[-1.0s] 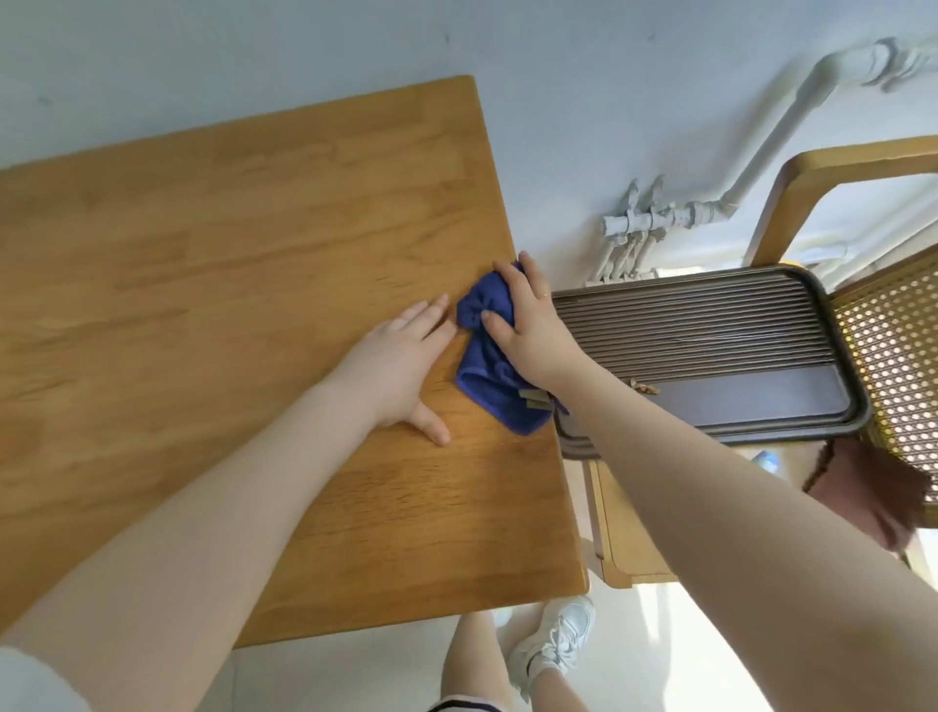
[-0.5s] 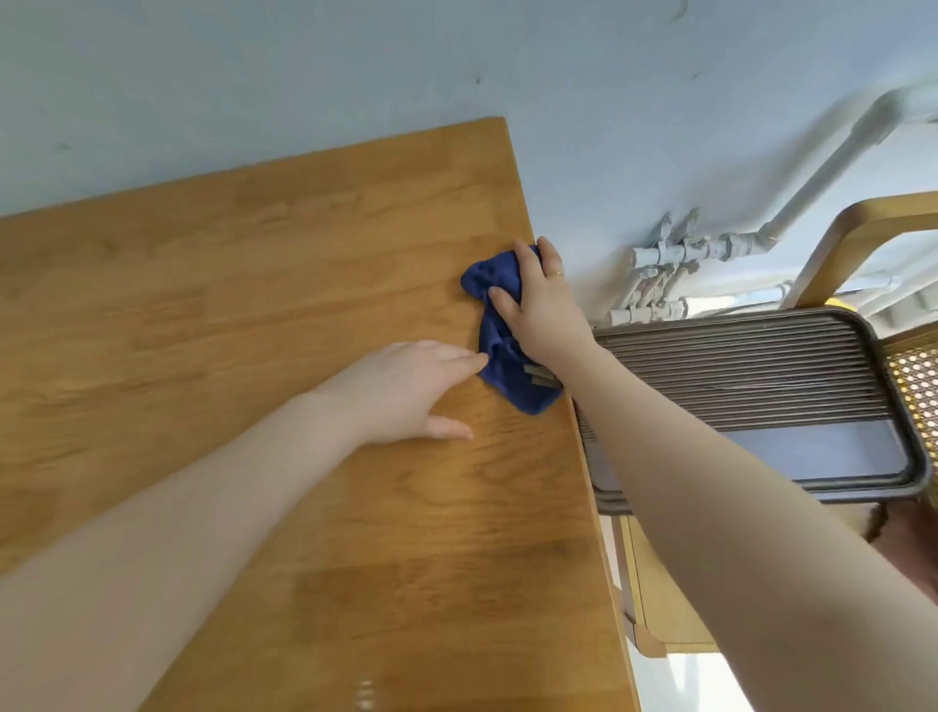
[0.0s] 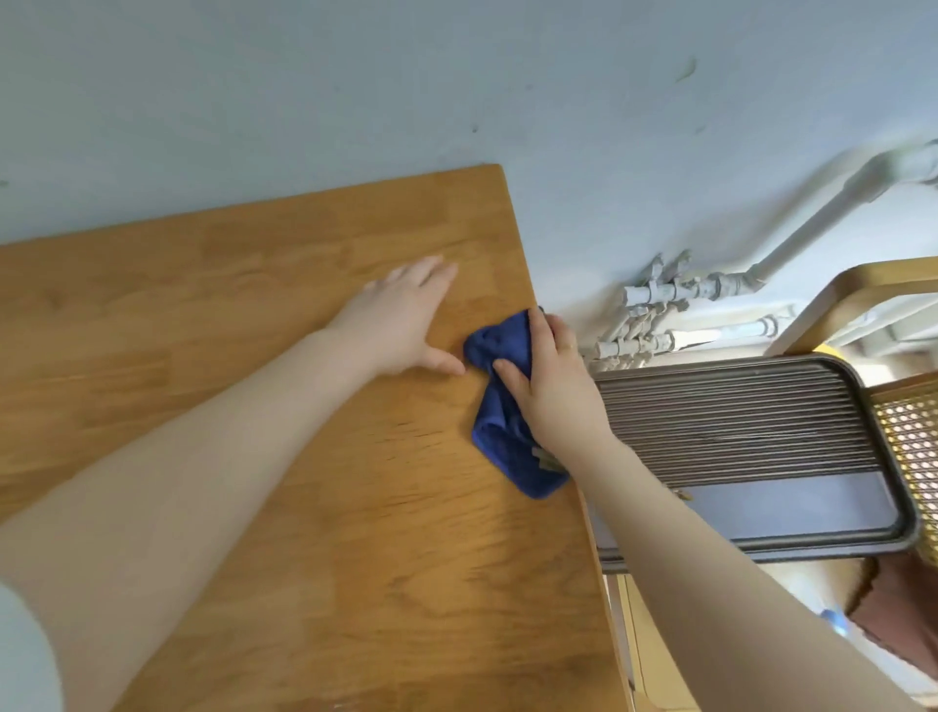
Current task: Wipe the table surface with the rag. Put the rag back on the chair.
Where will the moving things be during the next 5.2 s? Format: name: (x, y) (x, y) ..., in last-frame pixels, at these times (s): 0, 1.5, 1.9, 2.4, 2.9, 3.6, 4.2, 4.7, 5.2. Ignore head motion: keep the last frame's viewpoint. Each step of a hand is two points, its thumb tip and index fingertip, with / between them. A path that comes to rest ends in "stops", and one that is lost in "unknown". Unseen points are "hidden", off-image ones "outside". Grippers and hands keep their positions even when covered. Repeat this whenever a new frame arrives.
blue cloth rag: (511, 402) (509, 330) (510, 348) (534, 474) outside outside hidden outside outside
left hand: (464, 370)/(456, 253) (467, 371)/(450, 229) (467, 369)/(438, 225) (463, 606)/(445, 446) outside/(476, 580) outside unknown
right hand: (501, 352)/(536, 296) (494, 304)/(506, 248) (495, 316)/(507, 258) (511, 465)/(525, 388) outside/(580, 610) outside unknown

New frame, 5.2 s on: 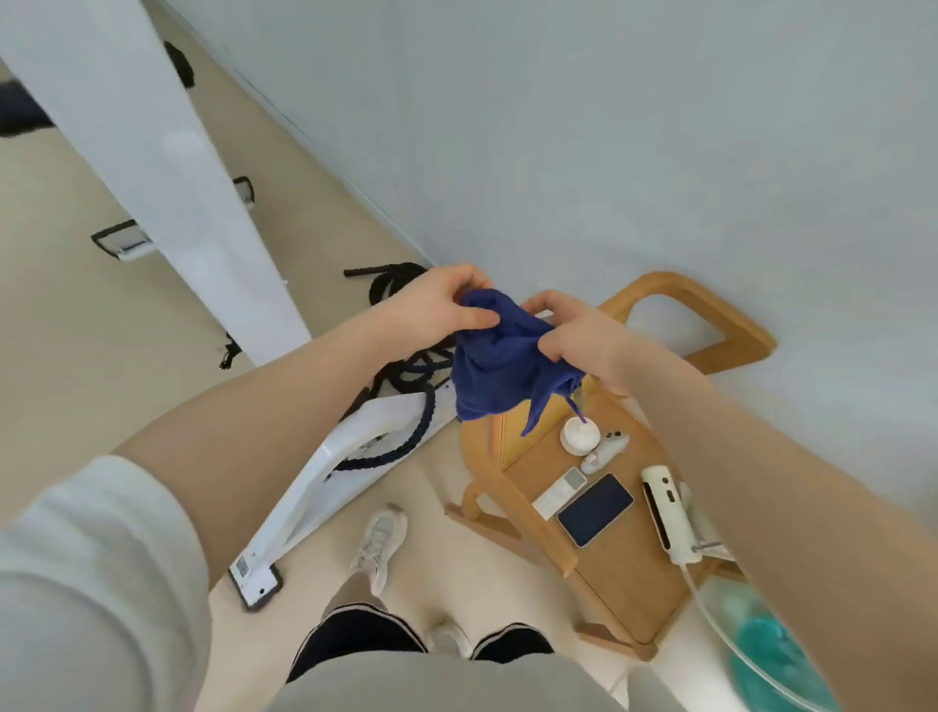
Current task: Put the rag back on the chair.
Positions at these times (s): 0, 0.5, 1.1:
blue cloth rag: (507, 360) (534, 273) (575, 340)
left hand: (495, 320)/(495, 305) (507, 261)/(528, 257) (551, 304)/(555, 286)
right hand: (546, 352)/(519, 322) (578, 249)/(586, 264) (628, 356)/(648, 348)

